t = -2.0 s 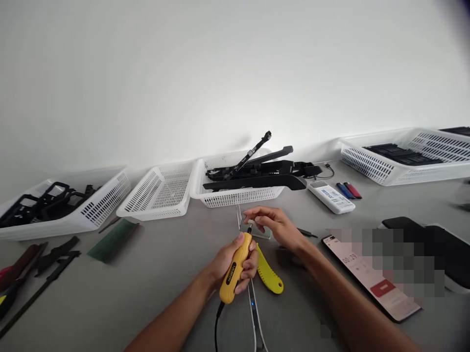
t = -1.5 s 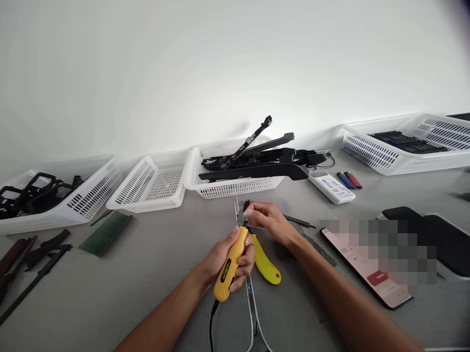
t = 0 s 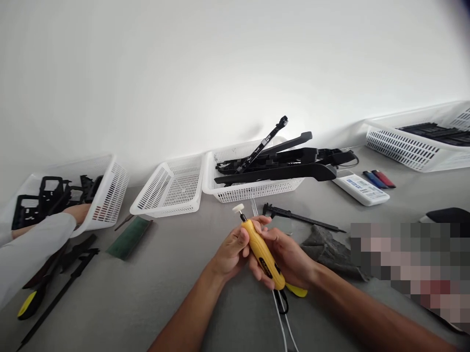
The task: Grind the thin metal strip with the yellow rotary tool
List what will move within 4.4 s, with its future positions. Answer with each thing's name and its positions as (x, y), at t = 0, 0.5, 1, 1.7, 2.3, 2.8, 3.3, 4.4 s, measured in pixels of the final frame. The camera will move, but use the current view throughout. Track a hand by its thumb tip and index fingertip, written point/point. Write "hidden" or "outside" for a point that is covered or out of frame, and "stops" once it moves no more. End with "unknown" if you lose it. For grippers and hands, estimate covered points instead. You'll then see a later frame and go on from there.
yellow rotary tool: (262, 253) (264, 252) (264, 253) (274, 244) stops
left hand: (246, 227)/(258, 237) (250, 229)/(264, 221) (249, 233)/(261, 223) (290, 267)/(277, 227) (288, 266)/(279, 228) (288, 267)/(279, 229) (294, 277)/(277, 220) (296, 279)/(274, 216)
right hand: (257, 228)/(241, 254) (258, 222)/(250, 258) (258, 226)/(252, 258) (264, 219)/(268, 246) (266, 219)/(268, 244) (265, 220)/(268, 245) (265, 222)/(277, 245) (267, 222)/(277, 244)

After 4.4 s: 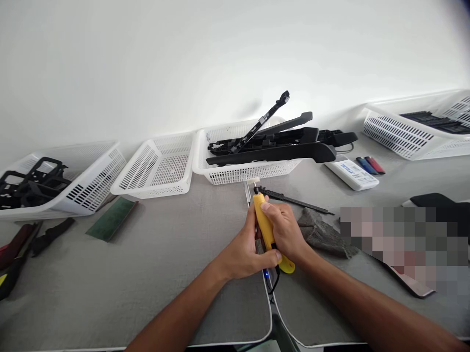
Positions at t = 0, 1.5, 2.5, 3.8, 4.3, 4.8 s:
left hand: (285, 258)/(267, 198) (280, 256)/(271, 217) (282, 258)/(271, 214) (282, 254)/(262, 196) (281, 248)/(262, 195) (281, 249)/(262, 196)
right hand: (260, 204)/(269, 225) (257, 204)/(266, 227) (257, 204)/(266, 228) (269, 202)/(264, 224) (269, 200)/(264, 223) unknown

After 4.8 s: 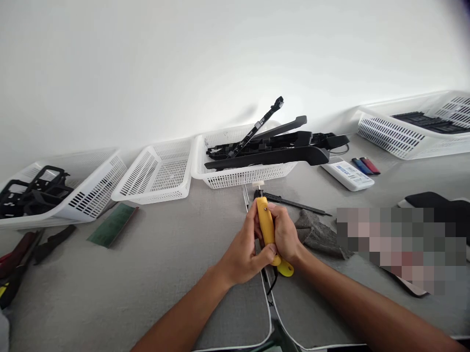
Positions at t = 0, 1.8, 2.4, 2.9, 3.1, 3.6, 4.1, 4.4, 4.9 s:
left hand: (278, 251)/(259, 200) (279, 250)/(261, 200) (280, 258)/(258, 199) (278, 258)/(259, 201) (277, 257)/(263, 202) (270, 254)/(258, 202) (271, 257)/(257, 202) (271, 259)/(257, 204) (272, 254)/(257, 203)

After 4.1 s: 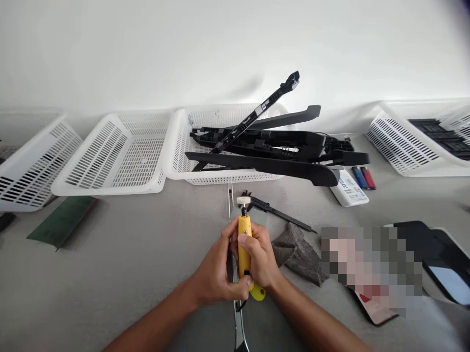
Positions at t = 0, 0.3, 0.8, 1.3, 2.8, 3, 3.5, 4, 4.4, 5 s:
yellow rotary tool: (245, 248) (245, 249) (245, 249) (239, 249) (254, 269) (254, 305) (266, 350) outside outside outside
left hand: (248, 283)/(242, 219) (247, 285)/(241, 221) (249, 281)/(242, 220) (246, 272)/(236, 217) (221, 247)/(232, 224) (217, 247)/(228, 230) (250, 301)/(257, 281) outside/(287, 344) outside outside
right hand: (236, 238)/(237, 250) (239, 236)/(237, 250) (238, 235)/(238, 250) (236, 229)/(233, 246) (255, 243)/(243, 257) (241, 265)/(246, 276) (242, 305)/(254, 316) outside outside outside

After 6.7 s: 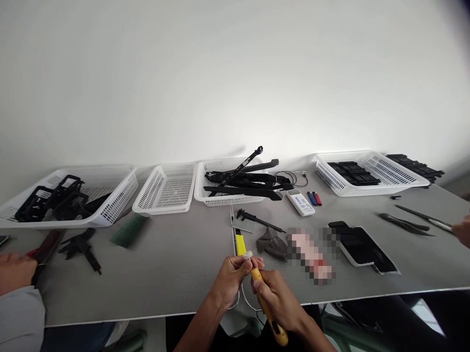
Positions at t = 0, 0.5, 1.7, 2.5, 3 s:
yellow rotary tool: (267, 303) (279, 310) (264, 298) (259, 254) (262, 260)
yellow utility knife: (241, 244) (241, 244) (241, 244) (241, 244) (259, 258)
left hand: (252, 261)/(258, 268) (256, 270)/(263, 280) (246, 262)/(257, 265) (234, 271)/(239, 266) (254, 279)/(259, 266)
right hand: (251, 279)/(261, 296) (267, 281)/(265, 310) (249, 275)/(255, 294) (263, 266)/(259, 243) (272, 261)/(267, 244)

